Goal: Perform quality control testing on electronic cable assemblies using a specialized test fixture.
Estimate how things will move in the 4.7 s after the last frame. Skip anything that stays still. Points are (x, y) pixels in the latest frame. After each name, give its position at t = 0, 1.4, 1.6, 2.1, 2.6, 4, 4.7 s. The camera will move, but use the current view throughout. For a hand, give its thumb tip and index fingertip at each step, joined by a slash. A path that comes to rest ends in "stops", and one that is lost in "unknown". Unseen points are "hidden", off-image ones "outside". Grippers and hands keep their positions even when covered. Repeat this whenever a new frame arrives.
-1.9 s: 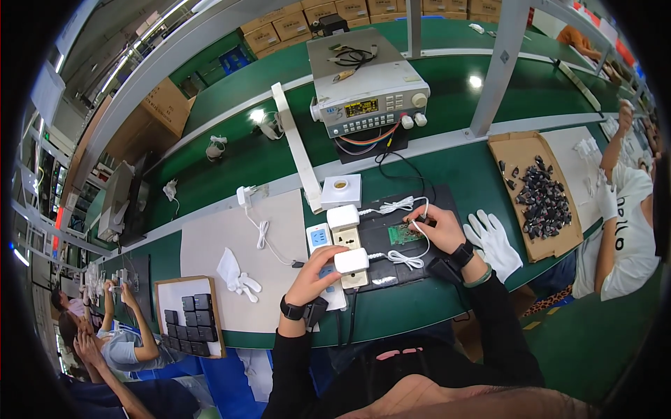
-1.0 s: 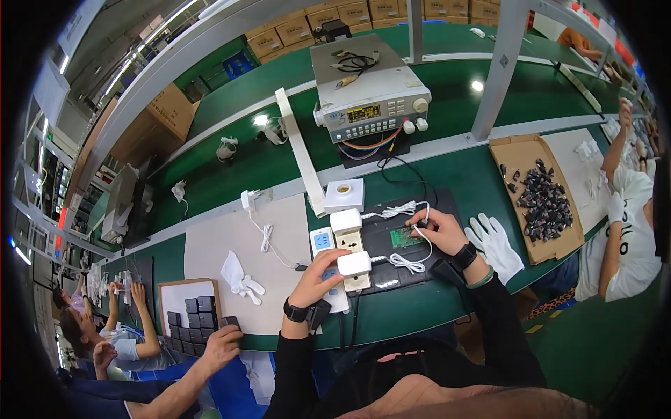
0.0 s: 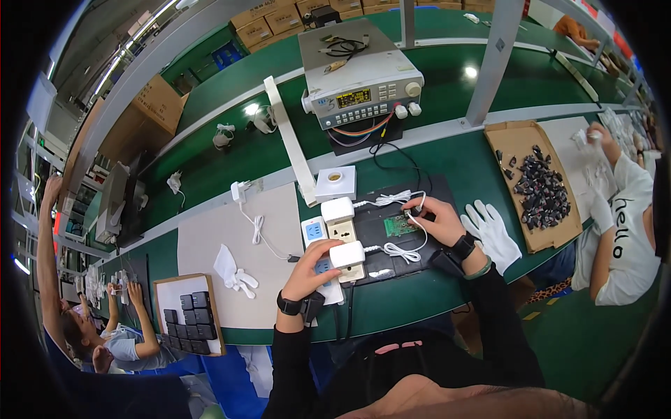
white power adapter with cable: (347, 255) hidden (347, 256) hidden hidden (270, 267) hidden
white power adapter with cable: (221, 139) (221, 139) (221, 139) (221, 139) (221, 139) (221, 139) (254, 118)

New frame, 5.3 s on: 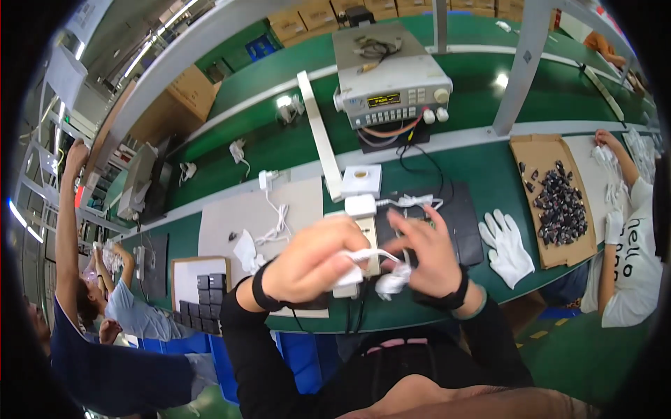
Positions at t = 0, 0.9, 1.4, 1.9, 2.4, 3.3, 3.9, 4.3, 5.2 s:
white power adapter with cable: (360, 205) (360, 205) (352, 204) (292, 87) hidden hidden hidden hidden hidden
white power adapter with cable: (348, 272) (367, 256) (366, 249) (366, 249) (366, 249) (366, 249) (366, 249) (366, 249) (275, 80)
white power adapter with cable: (289, 110) (289, 110) (289, 110) (293, 107) (295, 106) (365, 219) (361, 204) stops
left hand: (341, 243)/(350, 246) (385, 252)/(381, 246) (355, 225)/(353, 196) (299, 93)/(292, 78) (305, 116)/(305, 112) (358, 203)/(365, 210) (378, 198)/(370, 211) (360, 198)/(363, 192) (276, 80)/(282, 75)
right hand: (393, 261)/(400, 227) (443, 227)/(437, 217) (434, 218)/(430, 203) (420, 226)/(416, 211) (424, 235)/(419, 218) (394, 227)/(407, 179) (496, 208)/(482, 211) (431, 226)/(428, 211) (425, 222)/(420, 209)

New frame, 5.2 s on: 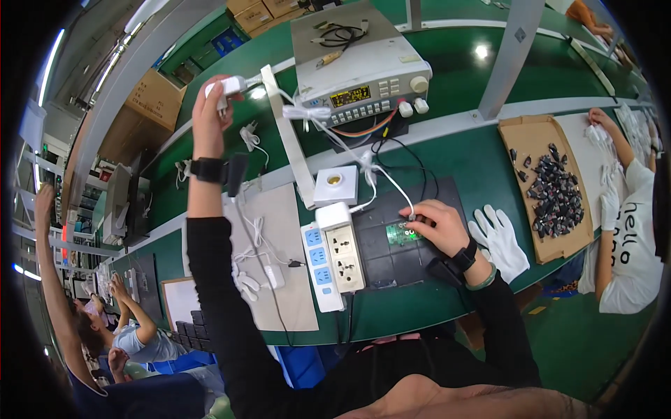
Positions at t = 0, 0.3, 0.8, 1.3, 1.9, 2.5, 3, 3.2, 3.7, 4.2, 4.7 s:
white power adapter with cable: (225, 88) (243, 89) (171, 201) (231, 82) hidden hidden hidden hidden hidden hidden hidden
white power adapter with cable: (250, 135) (250, 135) (250, 135) (250, 135) (250, 135) (244, 152) (220, 190) (193, 391) (330, 278) (346, 274) (347, 265)
left hand: (228, 86)/(237, 78) (227, 87)/(243, 84) (136, 205)/(179, 205) (229, 73)/(232, 69) (264, 126)/(270, 119) (258, 143)/(261, 135) (256, 138)/(259, 153) (276, 207)/(286, 222) (352, 243)/(347, 260) (368, 254)/(366, 252) (330, 218)/(333, 203)
right hand: (411, 225)/(405, 211) (412, 228)/(406, 216) (411, 230)/(406, 218) (411, 231)/(405, 219) (411, 233)/(403, 223) (412, 231)/(405, 221) (429, 226)/(430, 195) (381, 260)/(399, 203) (446, 286)/(448, 279) (433, 225)/(426, 214) (419, 221)/(412, 206)

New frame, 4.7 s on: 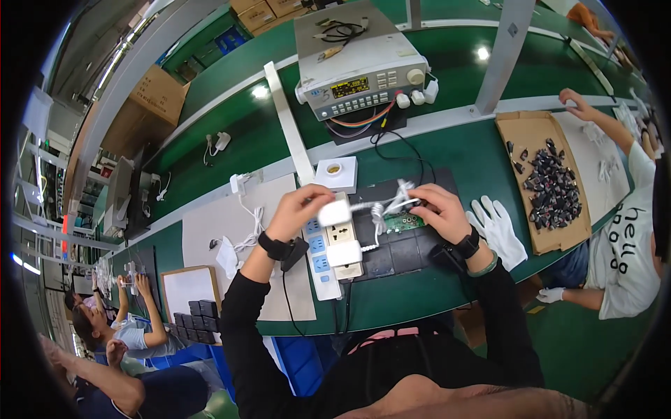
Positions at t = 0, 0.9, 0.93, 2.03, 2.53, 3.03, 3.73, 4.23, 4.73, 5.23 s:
white power adapter with cable: (333, 213) (222, 76) (235, 75) hidden hidden hidden hidden hidden hidden hidden
white power adapter with cable: (237, 183) (237, 183) (237, 183) (209, 207) (287, 242) (328, 201) (336, 204) stops
left hand: (328, 208)/(331, 193) (225, 79)/(216, 66) (239, 82)/(230, 68) (218, 217)/(219, 197) (280, 230)/(304, 223) (335, 188)/(344, 192) (328, 198)/(334, 189) (343, 265)/(350, 241) (345, 270)/(350, 238) (346, 271)/(349, 239)
right hand: (416, 210)/(409, 195) (404, 218)/(401, 204) (405, 219)/(402, 205) (414, 223)/(416, 184) (426, 212)/(427, 192) (462, 181)/(447, 182) (426, 208)/(419, 196) (413, 218)/(411, 203) stops

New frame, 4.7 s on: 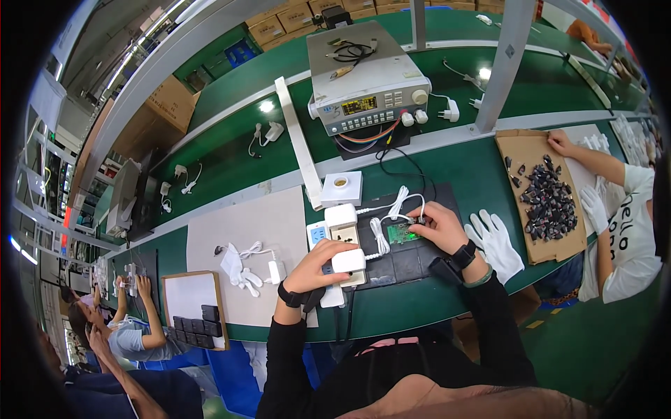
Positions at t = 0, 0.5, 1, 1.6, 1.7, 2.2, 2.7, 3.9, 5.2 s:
white power adapter with cable: (348, 261) (348, 261) (263, 233) (296, 128) (319, 135) hidden hidden hidden hidden
white power adapter with cable: (274, 131) (274, 131) (274, 131) (274, 131) (274, 131) (273, 135) (232, 157) (347, 269) (348, 261)
left hand: (348, 278)/(353, 248) (348, 280)/(352, 249) (253, 249)/(259, 213) (298, 129)/(288, 118) (319, 133)/(312, 124) (277, 137)/(278, 129) (246, 157)/(239, 147) (370, 271)/(365, 254) (340, 237)/(340, 205)
right hand: (413, 230)/(412, 216) (415, 231)/(410, 216) (416, 220)/(411, 207) (403, 232)/(400, 221) (406, 233)/(403, 222) (406, 237)/(404, 224) (410, 231)/(407, 219) (461, 248)/(457, 245) (419, 229)/(408, 216)

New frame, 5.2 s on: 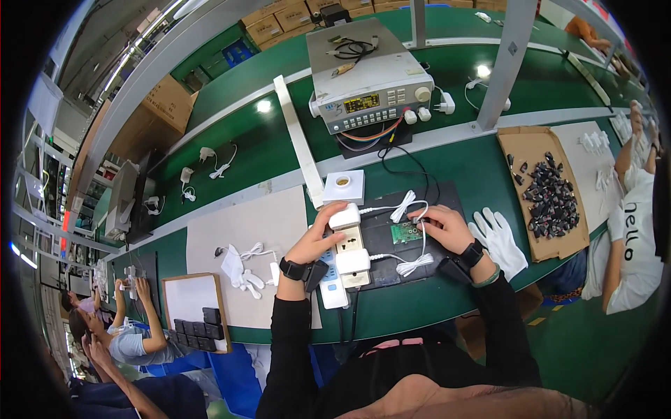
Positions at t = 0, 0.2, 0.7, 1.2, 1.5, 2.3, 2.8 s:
white power adapter with cable: (344, 217) (344, 217) (345, 216) (345, 216) (345, 215) (278, 107) hidden
left hand: (343, 237)/(343, 204) (343, 236)/(344, 204) (343, 234)/(345, 205) (343, 234)/(346, 207) (343, 232)/(345, 204) (284, 111)/(278, 100) (265, 203)/(265, 195)

